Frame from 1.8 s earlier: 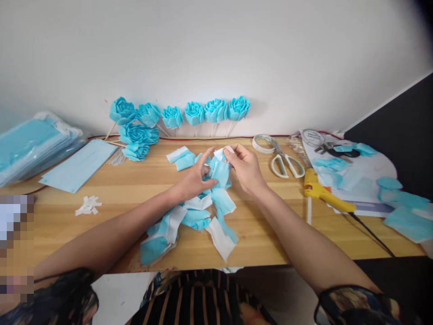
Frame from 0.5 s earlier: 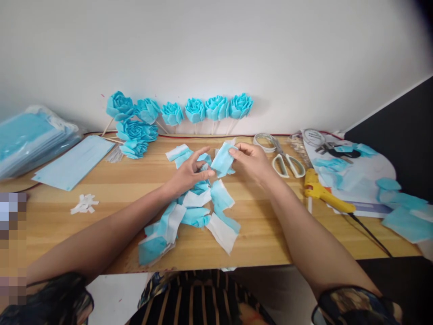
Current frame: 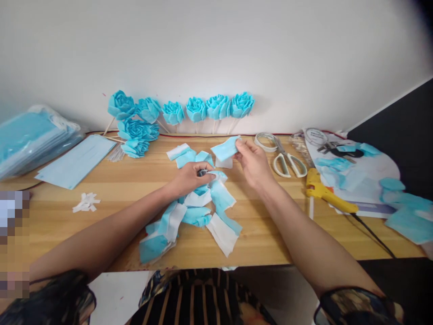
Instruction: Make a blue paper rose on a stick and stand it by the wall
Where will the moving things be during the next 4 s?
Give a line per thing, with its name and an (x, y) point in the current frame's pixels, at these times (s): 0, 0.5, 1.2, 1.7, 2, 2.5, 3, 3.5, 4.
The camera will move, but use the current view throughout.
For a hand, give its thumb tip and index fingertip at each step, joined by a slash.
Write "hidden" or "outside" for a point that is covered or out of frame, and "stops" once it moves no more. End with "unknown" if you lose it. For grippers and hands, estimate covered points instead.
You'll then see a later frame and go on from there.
blue and white paper piece: (226, 148) (240, 155) (226, 158) (226, 164) (226, 165) hidden hidden hidden hidden
blue paper piece: hidden hidden hidden (202, 178) (202, 178) (209, 166) (220, 154) (225, 160) hidden
left hand: (217, 176)/(212, 178) (218, 172)/(212, 174) (216, 167)/(210, 170) (203, 149)/(209, 150) (201, 148)/(207, 146) (204, 153)/(206, 157) (213, 175)/(214, 178) (214, 175)/(217, 172) (219, 184)/(220, 177)
right hand: (237, 138)/(236, 150) (240, 139)/(241, 137) (234, 148)/(231, 151) (227, 150)/(224, 155) (224, 153)/(220, 149) (220, 159)/(223, 162) (229, 149)/(230, 153) (241, 142)/(233, 145) unknown

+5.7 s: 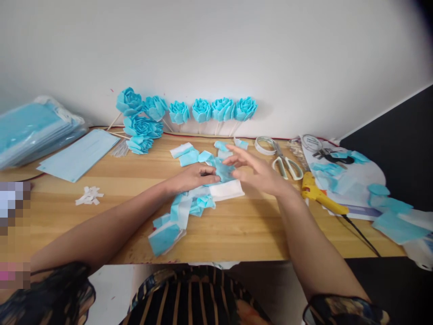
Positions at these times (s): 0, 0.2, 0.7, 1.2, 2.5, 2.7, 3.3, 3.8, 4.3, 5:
white and blue paper piece: (227, 190) (225, 185) (242, 161) (246, 151) (236, 164) (234, 165) hidden hidden hidden hidden
stack of blue and white paper pieces: (166, 238) (166, 238) (198, 238) (197, 236) (197, 236) (197, 236) (197, 236) (193, 220) (191, 224) (191, 224)
right hand: (231, 172)/(224, 147) (230, 178)/(218, 159) (245, 154)/(243, 140) (254, 146)/(249, 142) (239, 155)/(242, 159) (240, 153)/(242, 156) (225, 168)/(225, 170) (241, 150)/(238, 153) (246, 151)/(246, 154) (241, 154)/(243, 135)

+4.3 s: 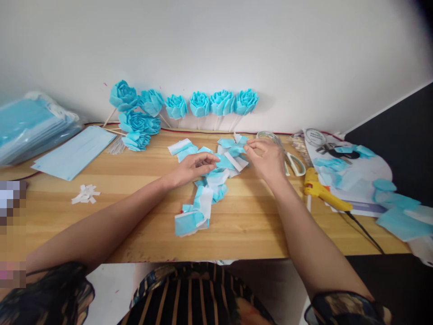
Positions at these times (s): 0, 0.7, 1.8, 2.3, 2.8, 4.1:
left hand: (217, 167)/(219, 164) (213, 166)/(217, 157) (217, 160)/(210, 133) (217, 164)/(213, 166) (212, 159)/(210, 160) (216, 169)/(212, 173)
right hand: (247, 147)/(246, 150) (241, 150)/(243, 130) (225, 163)/(226, 163) (235, 151)/(234, 153) (241, 148)/(240, 152) (238, 150)/(233, 141)

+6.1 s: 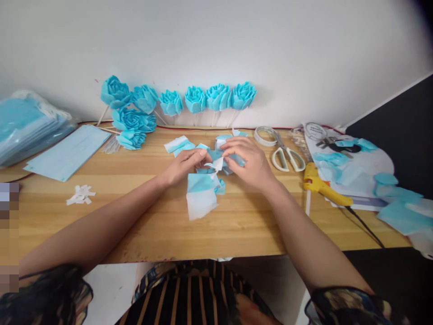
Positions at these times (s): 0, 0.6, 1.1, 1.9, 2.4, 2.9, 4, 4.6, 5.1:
stack of blue and white paper pieces: (202, 195) (232, 190) (224, 189) (227, 160) (228, 160) (227, 151) (241, 149) (233, 151) hidden
bunch of blue paper scraps: hidden hidden hidden (204, 179) (210, 180) (215, 173) (225, 176) (202, 145) (195, 152)
left hand: (210, 150)/(210, 164) (224, 176)/(223, 173) (224, 177)/(218, 181) (214, 155)/(216, 153) (222, 172)/(218, 165) (229, 177)/(223, 166) (220, 184)/(219, 187) (198, 138)/(195, 142) (188, 134)/(187, 143)
right hand: (226, 156)/(223, 160) (234, 149)/(229, 153) (249, 138)/(242, 136) (234, 150)/(228, 135) (232, 149)/(228, 135) (229, 150)/(224, 138) (256, 133)/(252, 129) (244, 142)/(244, 119) (226, 158)/(215, 142)

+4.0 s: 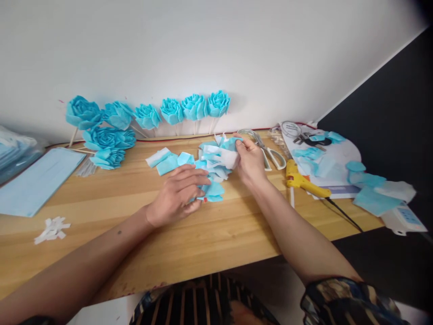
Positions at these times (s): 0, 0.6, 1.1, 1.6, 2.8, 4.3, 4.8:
stack of blue and white paper pieces: (223, 155) (215, 160) hidden hidden hidden hidden hidden
bunch of blue paper scraps: (208, 186) (182, 158) (177, 164) hidden (195, 176) (200, 173) (347, 110)
pile of blue and white paper pieces: hidden hidden (212, 158) (210, 159) (213, 168) stops
left hand: (203, 196)/(203, 200) (175, 153)/(174, 156) (167, 148)/(167, 156) unknown
right hand: (234, 139)/(231, 135) (224, 150)/(220, 127) (209, 166)/(196, 151) (196, 177)/(192, 163) (207, 166)/(200, 166) (200, 177)/(199, 137) (343, 100)/(343, 92)

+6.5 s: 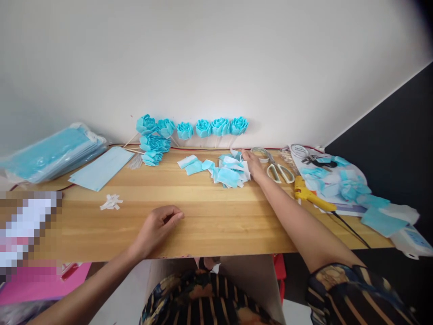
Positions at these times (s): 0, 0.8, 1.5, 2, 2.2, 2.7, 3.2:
pile of blue and white paper pieces: (231, 170) (216, 180) stops
left hand: (182, 212)/(177, 224) (182, 213)/(177, 223) (186, 205)/(180, 217) (197, 189)/(194, 198) (218, 175)/(216, 180) (223, 170)/(223, 172) (215, 166)/(211, 169)
right hand: (241, 150)/(238, 157) (236, 152)/(224, 156) (233, 155)/(224, 156) (229, 157)/(224, 153) (231, 155)/(228, 147) (239, 150)/(231, 146) (223, 171)/(218, 150)

